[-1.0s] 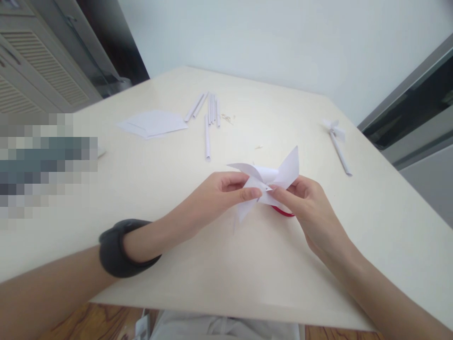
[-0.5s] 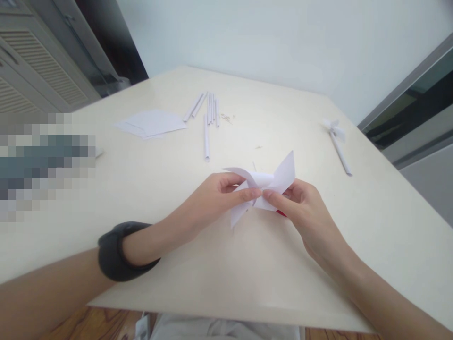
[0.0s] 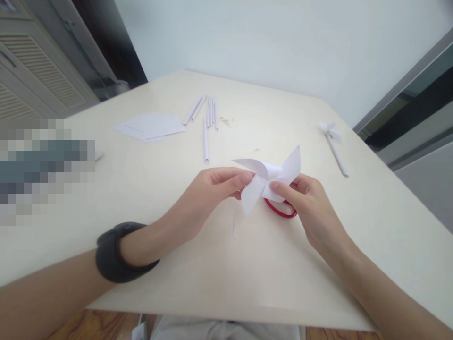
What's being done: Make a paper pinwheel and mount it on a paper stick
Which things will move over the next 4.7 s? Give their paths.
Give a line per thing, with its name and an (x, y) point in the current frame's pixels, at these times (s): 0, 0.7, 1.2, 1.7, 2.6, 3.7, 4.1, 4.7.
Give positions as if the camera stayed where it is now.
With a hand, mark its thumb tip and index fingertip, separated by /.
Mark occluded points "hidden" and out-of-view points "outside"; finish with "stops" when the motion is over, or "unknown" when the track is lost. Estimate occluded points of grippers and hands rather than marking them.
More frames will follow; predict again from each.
white paper pinwheel head: (268, 180) (265, 190) stops
left hand: (251, 178)/(259, 184) (269, 210)/(267, 191) (266, 205)/(267, 189) (265, 199)/(267, 183) (262, 195)/(266, 186) (263, 189)/(265, 188) (261, 189)/(265, 189) (260, 188)/(261, 191)
right hand: (275, 184)/(271, 188) (270, 191)/(261, 185) (269, 193)/(264, 189) (269, 193)/(263, 191) (269, 192)/(263, 189) (268, 191)/(256, 181) stops

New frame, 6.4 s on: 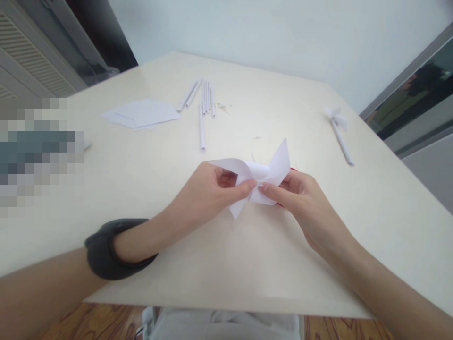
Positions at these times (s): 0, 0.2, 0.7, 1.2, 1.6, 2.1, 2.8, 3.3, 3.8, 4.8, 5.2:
white paper pinwheel head: (258, 181) (257, 180) (257, 182) (258, 183) (244, 165) (233, 150) (244, 163) (247, 174) (249, 176) (255, 179) (254, 178)
toothpick pin with paper cap: (256, 138) (256, 138) (256, 138) (256, 138) (256, 138) (264, 142) (275, 148) (258, 173) (257, 178) hidden hidden
left hand: (258, 181)/(259, 181) (256, 181)/(259, 180) (256, 182)/(262, 179) (257, 181)/(266, 174) (241, 165)/(247, 163) (231, 148)/(232, 156) (240, 160)/(243, 162) (244, 175)/(244, 176) (244, 183)/(249, 182) (242, 185)/(243, 192) (242, 188)/(243, 194)
right hand: (264, 184)/(250, 175) (265, 185)/(253, 177) (264, 183)/(253, 175) (265, 183)/(254, 175) (271, 169)/(265, 167) (269, 141)/(267, 138) (282, 149)/(280, 153) (280, 186)/(265, 182) (271, 190)/(270, 195) (261, 196)/(256, 209) (262, 193)/(253, 201)

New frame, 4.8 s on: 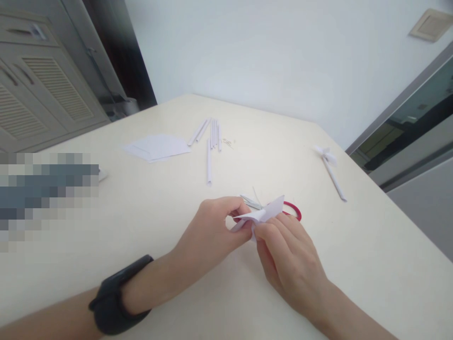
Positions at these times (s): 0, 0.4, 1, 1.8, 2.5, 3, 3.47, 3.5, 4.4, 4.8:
toothpick pin with paper cap: hidden hidden hidden hidden (257, 227) (259, 227) (260, 227) (260, 227) (259, 220) (259, 218)
left hand: (247, 223)/(248, 230) (246, 226)/(248, 233) (249, 226)/(249, 232) (253, 227)/(254, 231) (249, 221)/(246, 226) (251, 224)/(253, 225) (252, 220)/(255, 222) (252, 220)/(255, 222) (252, 227)/(253, 232) (253, 214)/(255, 212)
right hand: (265, 235)/(260, 250) (265, 232)/(258, 241) (264, 232)/(258, 240) (262, 227)/(265, 236) (261, 231)/(262, 234) (265, 224)/(272, 237) (267, 226)/(272, 240) (268, 225)/(272, 240) (266, 225)/(275, 241) (267, 223)/(279, 203)

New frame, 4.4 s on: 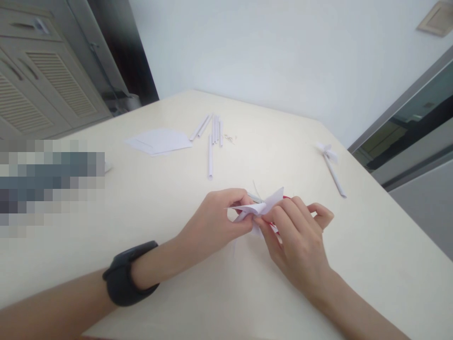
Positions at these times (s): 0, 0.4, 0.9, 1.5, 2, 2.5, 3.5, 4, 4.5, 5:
left hand: (252, 218)/(252, 222) (253, 206)/(255, 204) (255, 207)/(255, 206) (255, 212)/(256, 214) (256, 214)/(257, 217) (259, 205)/(265, 209) (264, 214)/(264, 213) (255, 205)/(259, 200) (253, 210)/(253, 209) (256, 208)/(258, 210)
right hand: (266, 216)/(274, 232) (266, 214)/(279, 195) (262, 213)/(254, 199) (256, 225)/(255, 211) (255, 222)/(259, 216) (260, 217)/(265, 215) (267, 219)/(255, 210) (273, 199)/(275, 190) (266, 209)/(264, 211) (267, 212)/(268, 217)

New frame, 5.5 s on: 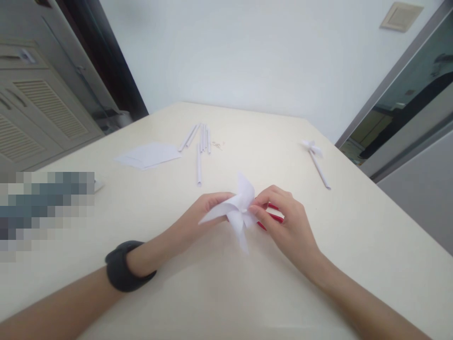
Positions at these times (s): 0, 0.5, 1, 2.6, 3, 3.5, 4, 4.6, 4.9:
white paper pinwheel head: (239, 211) (237, 215) (236, 220) hidden (236, 218) (239, 224) (239, 228) stops
toothpick pin with paper cap: (245, 211) (240, 215) (239, 221) hidden (240, 220) (242, 226) (242, 229) stops
left hand: (239, 213)/(242, 215) (246, 211)/(253, 206) (239, 218)/(251, 215) unknown
right hand: (253, 207)/(254, 214) (257, 211)/(252, 202) (250, 225)/(248, 229) (248, 216)/(244, 222) (253, 213)/(250, 208) (251, 235)/(252, 236) (253, 248)/(253, 237) (251, 242)/(260, 242) (261, 219)/(255, 212)

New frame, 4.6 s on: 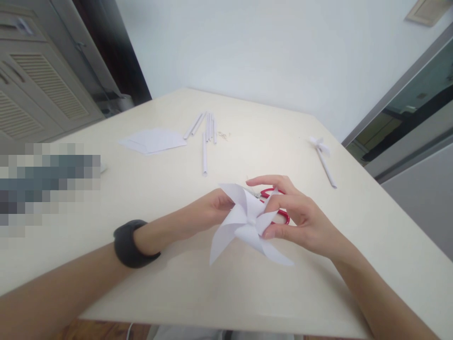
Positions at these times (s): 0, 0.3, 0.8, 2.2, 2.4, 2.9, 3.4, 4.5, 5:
white paper pinwheel head: (249, 220) (248, 220) (247, 219) (245, 218) (244, 218) (246, 216) (245, 213) stops
left hand: (254, 218)/(263, 225) (253, 224)/(258, 231) (258, 220)/(266, 218) (251, 219)/(254, 223) (248, 212)/(260, 215) (251, 215)/(263, 212) (256, 215)/(266, 212) (252, 218)/(259, 207) (251, 215)/(258, 208)
right hand: (260, 234)/(269, 234) (272, 212)/(266, 205) (267, 231)/(270, 221) (266, 228)/(258, 205) (265, 229)/(261, 213) (259, 237)/(259, 234) (257, 238)/(258, 237) (258, 215)/(261, 219) (258, 217)/(261, 220)

